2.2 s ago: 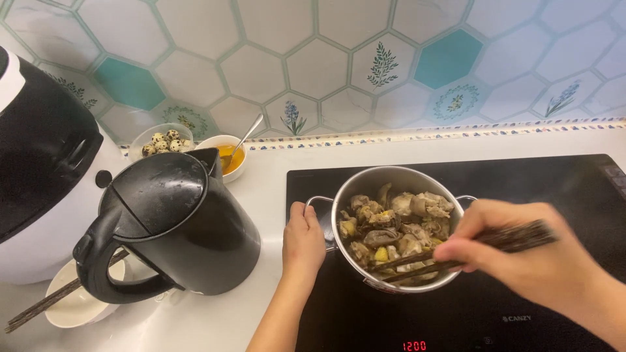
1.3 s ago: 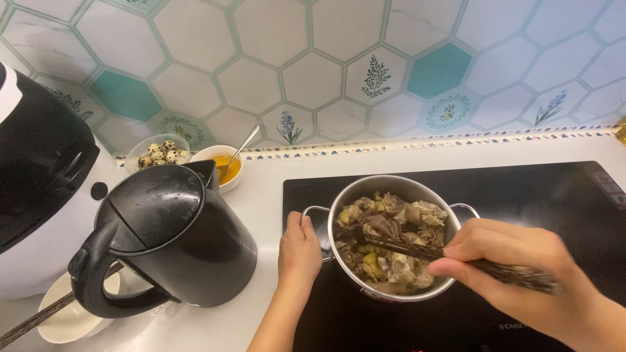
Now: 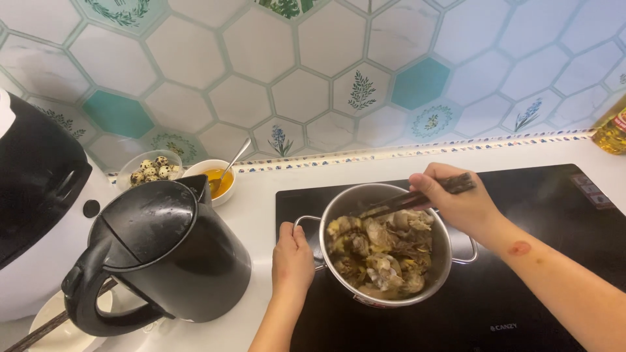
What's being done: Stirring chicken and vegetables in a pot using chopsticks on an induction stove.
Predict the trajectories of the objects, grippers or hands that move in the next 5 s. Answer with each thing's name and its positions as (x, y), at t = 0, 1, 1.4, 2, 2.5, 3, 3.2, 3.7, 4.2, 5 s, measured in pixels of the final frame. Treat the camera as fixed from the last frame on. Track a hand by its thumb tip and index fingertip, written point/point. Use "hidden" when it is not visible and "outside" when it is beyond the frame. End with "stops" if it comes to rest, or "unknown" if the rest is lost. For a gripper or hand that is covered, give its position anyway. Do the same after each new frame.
pair of dark wooden chopsticks: (416, 198) (468, 199) (464, 237) (417, 203) (453, 210) (487, 216) (451, 256) (448, 313) (477, 273) (435, 303)
right hand: (415, 178)/(417, 194) (466, 193)/(474, 195) (452, 228)/(477, 237) (422, 174)/(421, 199) (434, 184)/(438, 202) (487, 202)/(496, 197) (438, 283)/(448, 266) (434, 329)/(463, 328) (474, 295)/(489, 285) (432, 325)/(458, 326)

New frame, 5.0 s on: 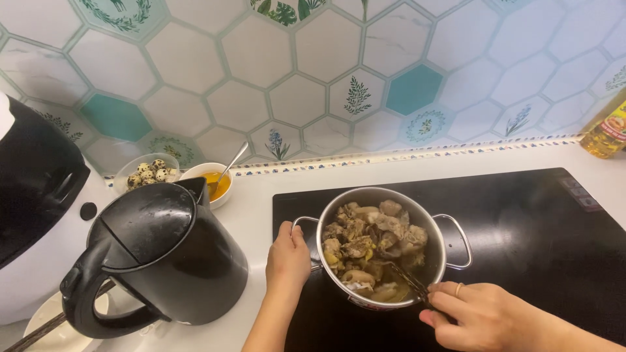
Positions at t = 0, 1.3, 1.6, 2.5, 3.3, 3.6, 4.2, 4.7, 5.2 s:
pair of dark wooden chopsticks: (427, 298) (469, 242) (412, 285) (399, 244) (403, 222) (408, 196) (417, 206) (442, 204) (432, 210)
right hand: (424, 319)/(449, 320) (467, 250)/(472, 240) (390, 314)/(404, 299) (376, 233)/(397, 240) (400, 222)/(410, 223) (405, 192)/(411, 203) (407, 199)/(427, 209) (429, 192)/(457, 208) (412, 195)/(431, 212)

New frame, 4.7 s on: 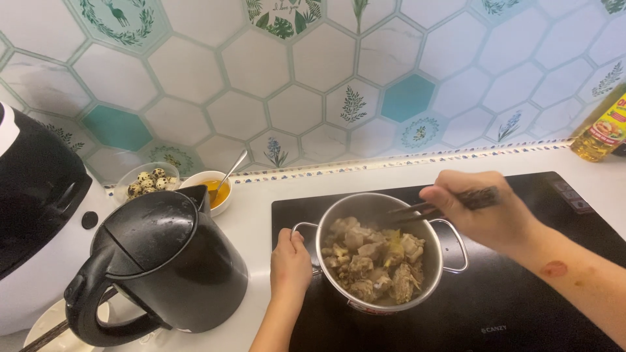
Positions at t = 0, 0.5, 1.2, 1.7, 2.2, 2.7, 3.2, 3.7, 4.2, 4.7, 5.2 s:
pair of dark wooden chopsticks: (437, 206) (428, 212) (441, 206) (442, 198) (447, 218) (453, 240) (466, 250) (472, 248) (449, 225) (486, 206) (399, 295)
right hand: (424, 195)/(452, 210) (408, 199)/(427, 215) (414, 185)/(437, 199) (424, 165)/(431, 185) (421, 205)/(440, 213) (432, 237)/(448, 239) (469, 240)/(463, 248) (486, 243)/(475, 245) (440, 205)/(445, 222) (488, 183)/(494, 189) (379, 314)/(395, 302)

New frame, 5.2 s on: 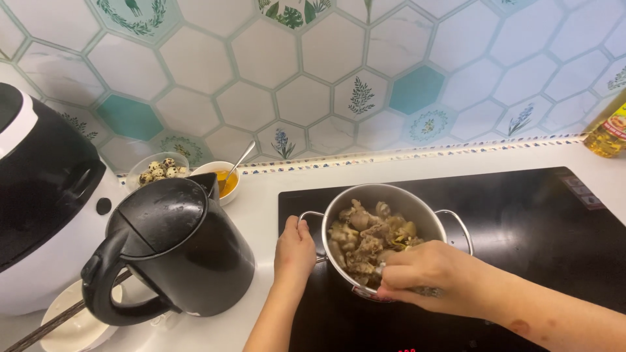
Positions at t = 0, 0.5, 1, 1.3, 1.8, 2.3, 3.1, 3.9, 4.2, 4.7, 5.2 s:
pair of dark wooden chopsticks: (406, 284) (458, 233) (397, 287) (429, 253) (396, 206) (434, 181) (436, 198) (428, 206) (440, 195) (440, 204) (449, 211)
right hand: (385, 302)/(402, 291) (448, 239)/(451, 236) (379, 308)/(393, 297) (414, 270)/(424, 262) (393, 209)/(405, 214) (426, 173)/(430, 180) (426, 178)/(439, 194) (415, 183)/(423, 201) (426, 178)/(436, 195) (428, 184)/(438, 200) (431, 190)/(437, 208)

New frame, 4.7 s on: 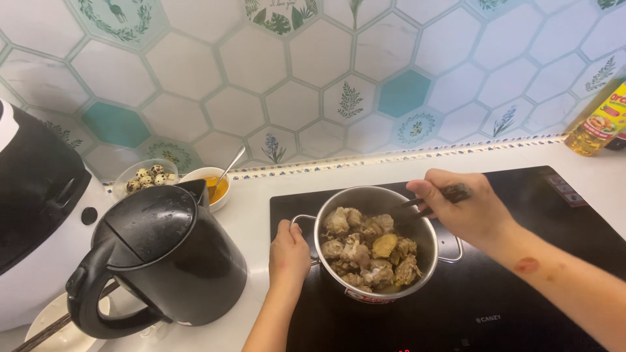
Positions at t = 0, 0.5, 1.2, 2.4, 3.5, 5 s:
pair of dark wooden chopsticks: (428, 203) (438, 210) (421, 287) (458, 252) (443, 265) (421, 188)
right hand: (416, 185)/(427, 200) (420, 190)/(426, 208) (407, 311)/(416, 300) (455, 254)/(466, 249) (436, 275)/(442, 272) (418, 166)/(428, 180)

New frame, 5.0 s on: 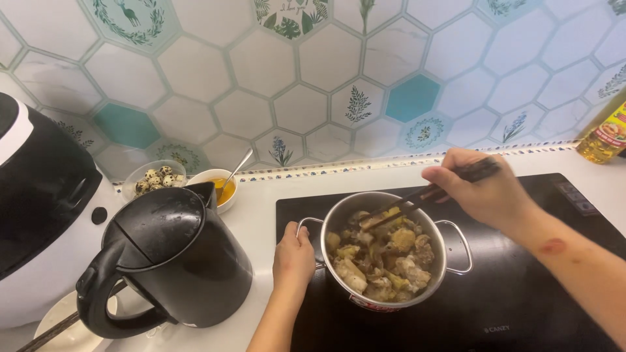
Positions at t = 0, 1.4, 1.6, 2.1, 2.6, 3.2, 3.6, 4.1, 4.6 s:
pair of dark wooden chopsticks: (430, 193) (401, 202) (394, 207) (427, 211) (445, 191) (461, 199) (434, 210) (470, 215) (451, 216)
right hand: (428, 171)/(438, 185) (393, 185)/(398, 203) (391, 194)/(406, 212) (411, 194)/(421, 207) (424, 166)/(438, 187) (447, 176)/(442, 190) (422, 183)/(428, 206) (462, 181)/(468, 202) (425, 193)/(457, 204)

